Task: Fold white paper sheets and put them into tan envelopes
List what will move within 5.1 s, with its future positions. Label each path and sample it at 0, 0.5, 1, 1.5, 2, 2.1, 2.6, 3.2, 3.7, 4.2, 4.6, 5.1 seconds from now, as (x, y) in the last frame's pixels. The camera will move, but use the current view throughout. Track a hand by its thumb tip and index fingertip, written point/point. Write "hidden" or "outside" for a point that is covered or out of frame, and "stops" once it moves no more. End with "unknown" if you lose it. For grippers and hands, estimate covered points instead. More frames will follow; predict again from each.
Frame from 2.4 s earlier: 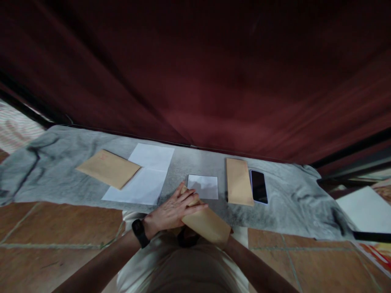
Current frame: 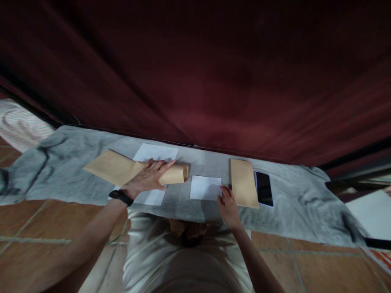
folded white paper: (206, 188) (206, 188) (209, 188) (211, 194) (215, 193) (214, 194) (211, 190) stops
left hand: (164, 186)/(174, 163) (178, 193)/(179, 173) (195, 194)/(191, 188) (199, 195)/(196, 193) (195, 198)/(190, 189) (193, 199)/(192, 190) (210, 195)/(212, 185) (203, 198)/(209, 185) (201, 206)/(199, 188) (197, 206)/(197, 189) (171, 189)/(178, 165) (178, 187)/(184, 163)
right hand: (220, 196)/(218, 188) (220, 193)/(221, 184) (219, 194)/(220, 186) (220, 196)/(218, 194) (219, 196)/(217, 195) (218, 196)/(217, 196) (219, 192)/(218, 185) (207, 194)/(208, 183) (207, 196)/(212, 183) (210, 198)/(214, 186) stops

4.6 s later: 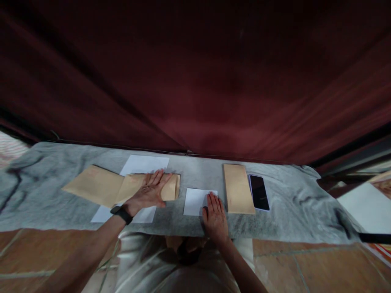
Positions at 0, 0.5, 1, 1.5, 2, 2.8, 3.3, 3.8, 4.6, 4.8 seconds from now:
tan envelope: (148, 187) (156, 189) (172, 196) (179, 201) (168, 198) (162, 198) (164, 200) (165, 199) (168, 197) (169, 196)
folded white paper: (200, 202) (200, 202) (200, 202) (200, 202) (200, 202) (202, 203) (213, 203) (216, 199) (208, 204) (208, 202)
left hand: (164, 202)/(169, 176) (170, 201)/(175, 174) (185, 207)/(195, 186) (184, 214)/(195, 191) (170, 210)/(172, 184) (164, 210)/(166, 186) (165, 212)/(169, 187) (168, 211)/(172, 186) (172, 208)/(178, 185) (173, 208)/(180, 185)
right hand: (205, 210)/(207, 196) (206, 210)/(207, 196) (196, 203)/(191, 201) (196, 205)/(200, 211) (215, 202)/(215, 194) (212, 205)/(211, 200) (221, 207)/(221, 201) (225, 201)/(224, 199) (216, 202)/(217, 205) (219, 200)/(219, 205)

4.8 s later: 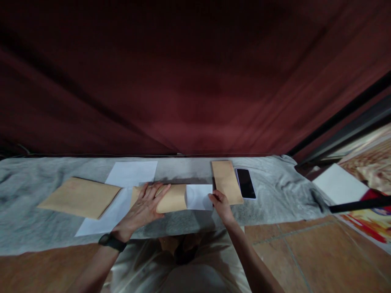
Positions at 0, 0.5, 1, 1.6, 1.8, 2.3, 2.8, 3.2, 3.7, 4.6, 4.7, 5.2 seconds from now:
tan envelope: (159, 198) (167, 199) (171, 199) (174, 195) (173, 198) (174, 196) (176, 193) (177, 193) (179, 190) stops
left hand: (164, 210)/(169, 186) (169, 210)/(176, 187) (172, 211)/(180, 187) (178, 212)/(180, 214) (183, 208)/(183, 207) (184, 206)/(182, 206) (185, 203)/(181, 204) (185, 203)/(181, 204) (185, 201)/(181, 200) unknown
right hand: (208, 195)/(209, 200) (196, 200)/(195, 202) (196, 199)/(194, 204) (198, 200)/(195, 205) (197, 201)/(194, 206) (197, 201)/(195, 202) (198, 199)/(196, 201) (199, 199)/(197, 203) (199, 199)/(199, 200) (190, 205)/(186, 194) stops

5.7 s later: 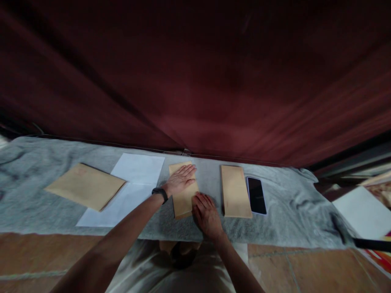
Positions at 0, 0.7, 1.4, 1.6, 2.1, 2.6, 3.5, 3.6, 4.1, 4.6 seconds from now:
tan envelope: (184, 189) (185, 187) (185, 188) (185, 187) (185, 187) (185, 187) (188, 187) (189, 182) (188, 194) (187, 192)
left hand: (194, 182)/(196, 170) (195, 204)/(200, 192) (191, 208)/(198, 194) (192, 194)/(196, 182) (192, 184)/(195, 173) (194, 218)/(197, 201) (189, 207)/(187, 201) (187, 202)/(188, 194) (182, 187)/(180, 175) (196, 192)/(197, 180)
right hand: (196, 208)/(192, 198) (203, 208)/(196, 199) (204, 208)/(197, 205) (204, 208)/(197, 205) (204, 207)/(197, 205) (204, 207)/(198, 204) (194, 217)/(189, 202) (199, 208)/(195, 196) (198, 211)/(199, 209) (202, 215)/(198, 221)

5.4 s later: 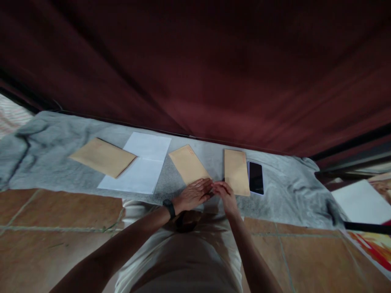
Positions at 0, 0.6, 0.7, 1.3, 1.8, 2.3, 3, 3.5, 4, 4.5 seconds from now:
left hand: (209, 195)/(215, 186) (191, 159)/(190, 149) (192, 160)/(192, 150) (204, 193)/(207, 179) (192, 178)/(191, 169) (189, 171)/(187, 166) (190, 161)/(188, 151) (197, 166)/(199, 157) (199, 187)/(204, 177) (190, 191)/(197, 188)
right hand: (216, 185)/(213, 185) (204, 191)/(200, 180) (205, 190)/(201, 179) (210, 183)/(208, 174) (208, 173)/(206, 174) (196, 189)/(191, 182) (205, 190)/(198, 183) stops

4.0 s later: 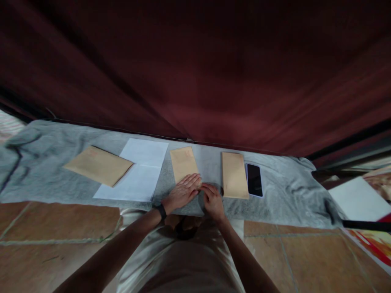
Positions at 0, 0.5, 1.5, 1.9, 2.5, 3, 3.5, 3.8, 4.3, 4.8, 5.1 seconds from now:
left hand: (198, 193)/(202, 181) (189, 197)/(195, 193) (183, 197)/(191, 192) (179, 199)/(187, 194) (181, 200)/(188, 193) (180, 199)/(187, 195) (181, 199)/(187, 195) (189, 181)/(192, 175) (196, 175)/(200, 165) (193, 196)/(199, 184) (188, 202)/(195, 191)
right hand: (206, 195)/(198, 189) (206, 195)/(198, 189) (198, 189)/(191, 186) (180, 184)/(173, 180) (175, 166)/(172, 157) (180, 185)/(174, 176) (192, 201)/(186, 193) (194, 202)/(188, 194) (195, 202)/(188, 195) (198, 202)/(189, 196) (200, 202)/(190, 196)

